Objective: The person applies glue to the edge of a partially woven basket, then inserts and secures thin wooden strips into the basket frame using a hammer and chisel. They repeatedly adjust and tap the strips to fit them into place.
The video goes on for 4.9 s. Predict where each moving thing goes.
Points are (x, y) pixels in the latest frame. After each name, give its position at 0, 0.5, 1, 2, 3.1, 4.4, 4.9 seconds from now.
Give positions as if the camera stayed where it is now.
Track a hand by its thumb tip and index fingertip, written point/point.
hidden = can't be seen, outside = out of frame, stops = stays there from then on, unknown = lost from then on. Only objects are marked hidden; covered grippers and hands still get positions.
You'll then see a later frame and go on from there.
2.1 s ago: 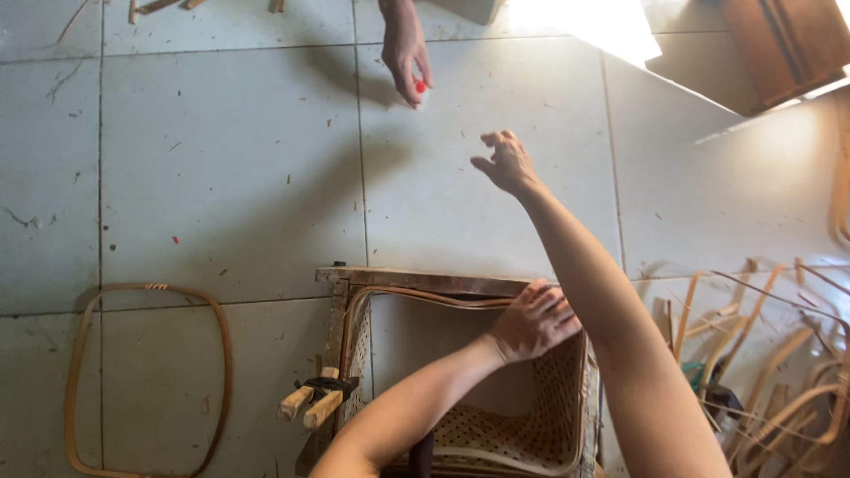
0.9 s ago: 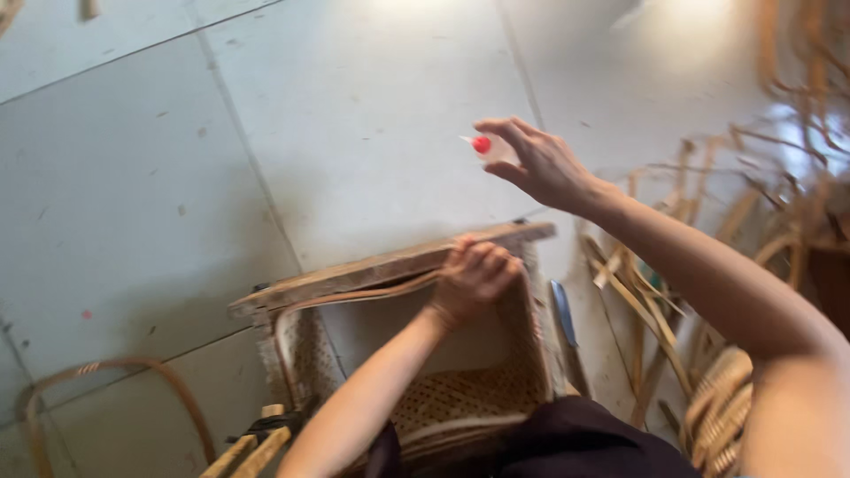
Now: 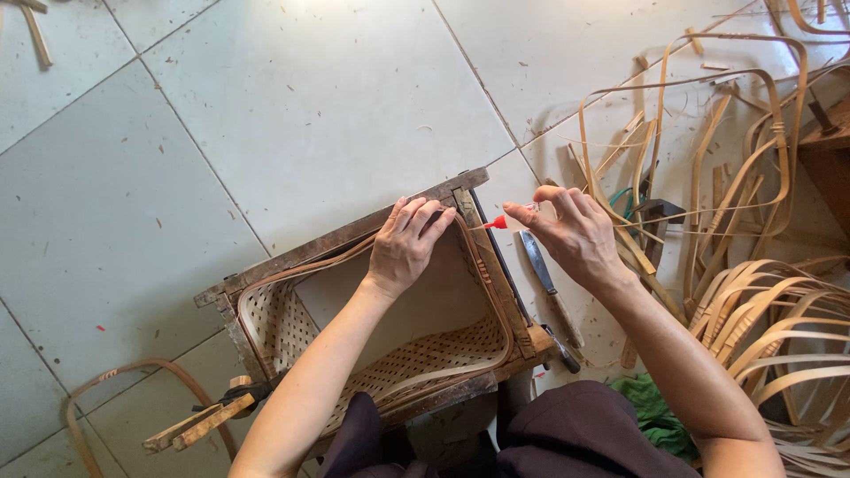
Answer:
small glue bottle with red cap: (521, 219) (518, 219) (515, 220) (512, 210) (501, 200) stops
right hand: (530, 224)/(505, 203) (536, 225)/(501, 208) (535, 227)/(497, 209) (527, 213)/(497, 196) (520, 207)/(487, 188) (516, 201)/(482, 187) (518, 200)/(483, 184)

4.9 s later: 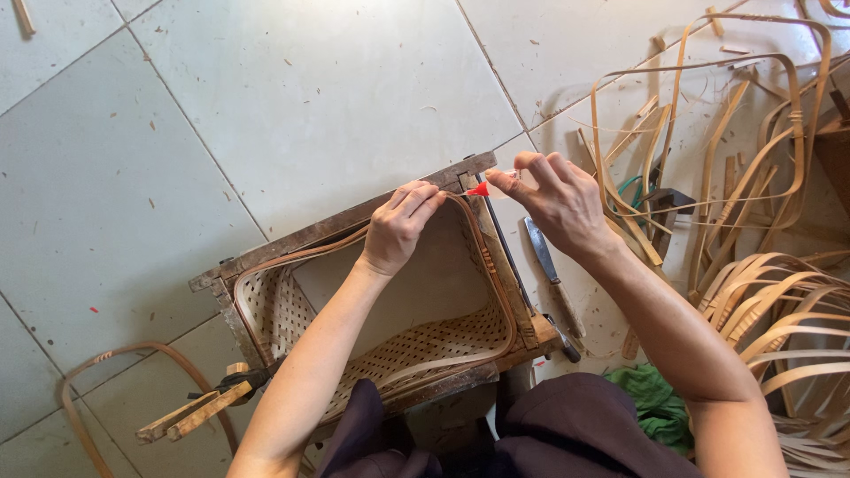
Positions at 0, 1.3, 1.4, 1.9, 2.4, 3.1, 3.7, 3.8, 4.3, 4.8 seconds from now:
small glue bottle with red cap: (502, 185) (334, 41) (307, 57) (272, 54) stops
knife with wooden handle: (552, 278) (552, 278) (552, 278) (552, 278) (537, 263) (550, 241) (543, 248) (533, 245) (567, 220) (573, 231)
left hand: (436, 201)/(440, 192) (480, 294)/(485, 286) (480, 294)/(484, 289) (463, 287)/(468, 282) (409, 221)/(409, 194) (431, 218)/(453, 200) (428, 214)/(455, 197) (432, 215)/(455, 198) (434, 210)/(458, 197) (437, 209)/(465, 199)
right hand: (523, 187)/(489, 170) (352, 63)/(345, 32) (325, 75)/(316, 45) (417, 79)/(406, 51) (525, 266)/(532, 243) (532, 235)/(535, 210) (513, 251)/(512, 211) (507, 249)/(494, 214) (504, 224)/(472, 207) (512, 240)/(483, 220)

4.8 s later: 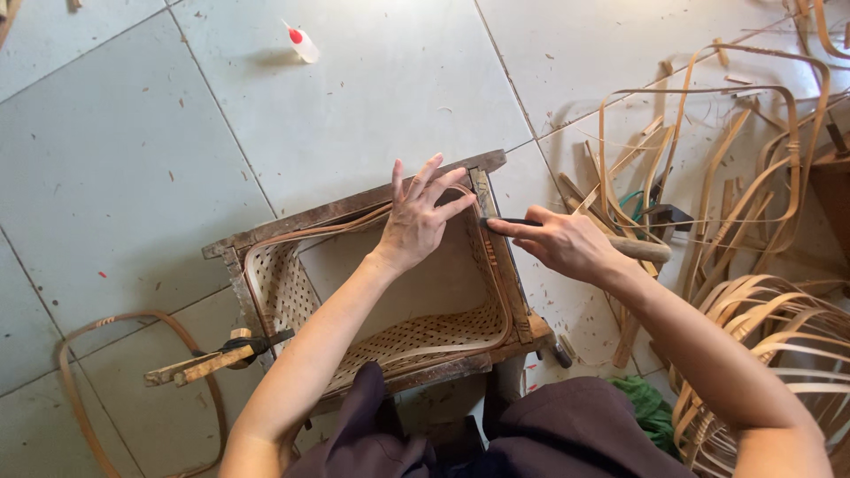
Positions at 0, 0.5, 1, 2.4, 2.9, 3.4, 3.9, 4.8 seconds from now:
knife with wooden handle: (574, 236) (576, 225) (589, 244) hidden hidden hidden (551, 309) (551, 309)
woven basket in clamped wooden frame: (376, 279) (376, 279) (376, 279) (376, 279) (376, 279) (376, 279) (376, 279) (342, 271)
left hand: (444, 207)/(472, 200) (411, 213)/(428, 201) (426, 313)/(434, 297) (416, 353)/(413, 325) (453, 348)/(452, 323) (459, 373)/(450, 324) (330, 341)/(358, 290) (419, 357)/(390, 338)
right hand: (514, 243)/(487, 221) (514, 237)/(485, 212) (569, 243)/(564, 204) (490, 341)/(491, 326) (474, 336)/(469, 324) (492, 297)/(481, 280) (631, 286)/(628, 276) (583, 279)/(602, 272)

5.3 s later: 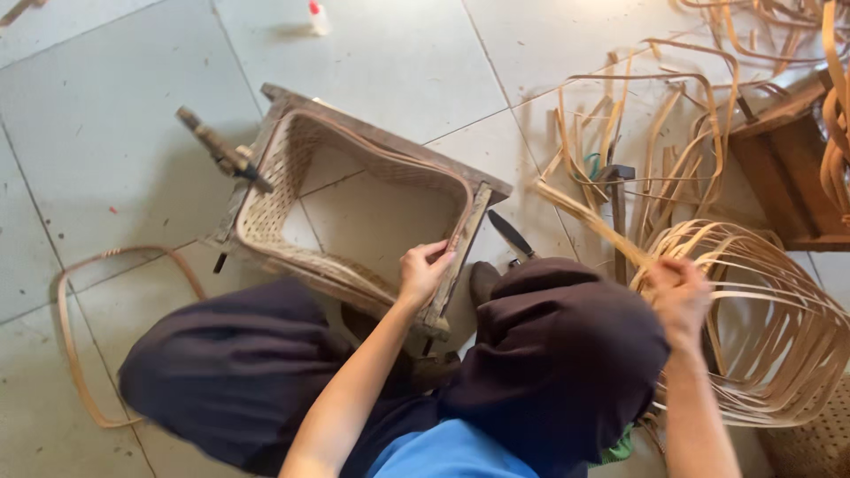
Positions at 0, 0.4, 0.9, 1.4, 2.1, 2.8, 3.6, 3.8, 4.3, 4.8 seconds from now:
woven basket in clamped wooden frame: (361, 212) (372, 205) (373, 209) (370, 206) (339, 205) (341, 208) (369, 217) (366, 217) (360, 221) (312, 233)
long bowed bamboo strip: (600, 228) (564, 133) (543, 200) (518, 199) (366, 124) (358, 132) (358, 183) (358, 164) (369, 160) (355, 177)
left hand: (453, 254)/(446, 240) (483, 245)/(477, 228) (481, 267)/(471, 255) (483, 264)/(471, 242) (466, 200)/(463, 194) (468, 206)/(457, 196) (449, 214)/(453, 215) (449, 195)/(444, 196) (417, 184)/(416, 191) (394, 230)/(388, 240)
right hand: (652, 262)/(658, 257) (585, 152)/(572, 140) (486, 252)/(483, 240) (457, 226)/(445, 212) (334, 87)/(342, 81) (349, 118)/(348, 96) (339, 170)/(335, 159) (358, 168)/(335, 145) (496, 187)/(492, 175) (559, 224)/(558, 217)

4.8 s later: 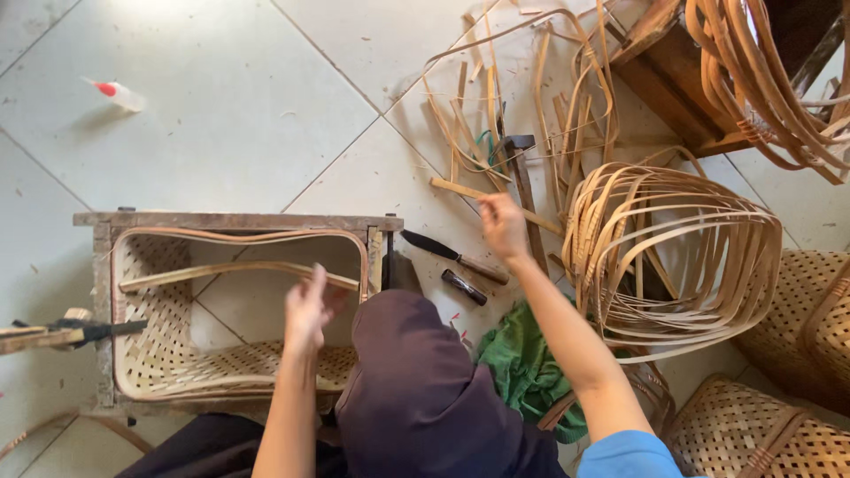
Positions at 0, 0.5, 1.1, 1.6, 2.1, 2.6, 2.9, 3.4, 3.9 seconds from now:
woven basket in clamped wooden frame: (239, 312) (230, 330) (234, 331) (272, 294) (235, 326) (239, 308) (245, 307) (292, 265) (298, 266)
flat straight bamboo strip: hidden (554, 116) (487, 122) (429, 134) (242, 236) (264, 235) (268, 232) (308, 243) (312, 249)
left hand: (324, 273)/(325, 281) (348, 357)/(348, 346) (351, 362)/(350, 350) (380, 307)/(371, 298) (373, 259)/(359, 242) (373, 253)/(370, 246) (376, 252)/(374, 248) (379, 242)/(376, 237) (382, 251)/(376, 243)
right hand: (485, 202)/(482, 195) (522, 124)/(521, 122) (468, 153)/(473, 160) (441, 144)/(437, 125) (116, 247)/(138, 230) (160, 243)/(178, 230) (197, 253)/(208, 230) (261, 251)/(245, 241) (269, 258)/(258, 252)

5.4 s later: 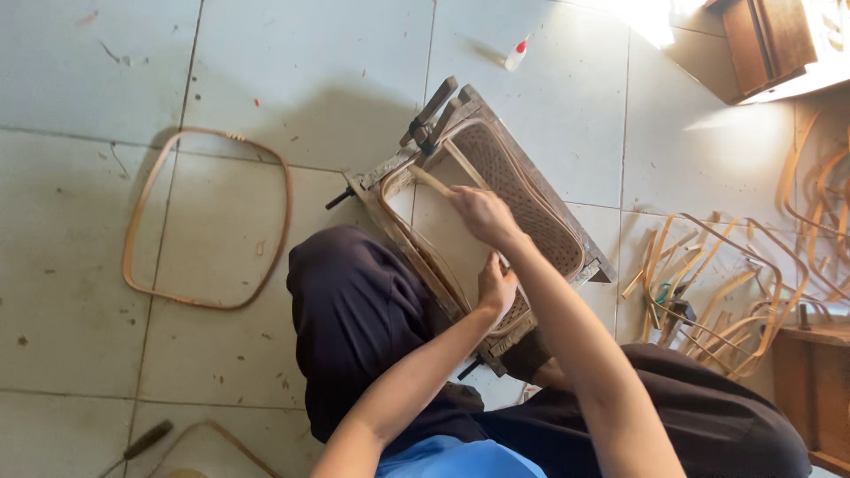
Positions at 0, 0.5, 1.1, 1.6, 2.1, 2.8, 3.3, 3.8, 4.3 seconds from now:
flat straight bamboo strip: (467, 210) (463, 242) (573, 236) (547, 244) (549, 227) (509, 170) (498, 159) (511, 162) (512, 159)
hammer with wooden handle: (673, 327) (673, 327) (673, 327) (673, 327) (673, 327) (625, 360) (633, 368) (596, 437) (594, 284)
left hand: (518, 265)/(509, 246) (515, 275)/(516, 272) (528, 244)/(523, 230) (520, 255)/(522, 234) (558, 235)/(544, 230) (541, 198)/(526, 193) (524, 205)/(512, 194) (530, 210)/(525, 200) (522, 207)/(518, 193)
right hand: (448, 195)/(454, 191) (418, 211)/(434, 220) (690, 237)/(688, 219) (655, 252)/(658, 236) (629, 271)/(612, 266) (613, 352)/(628, 360) (636, 352)/(630, 353) (593, 416)/(567, 406) (571, 285)/(586, 271)

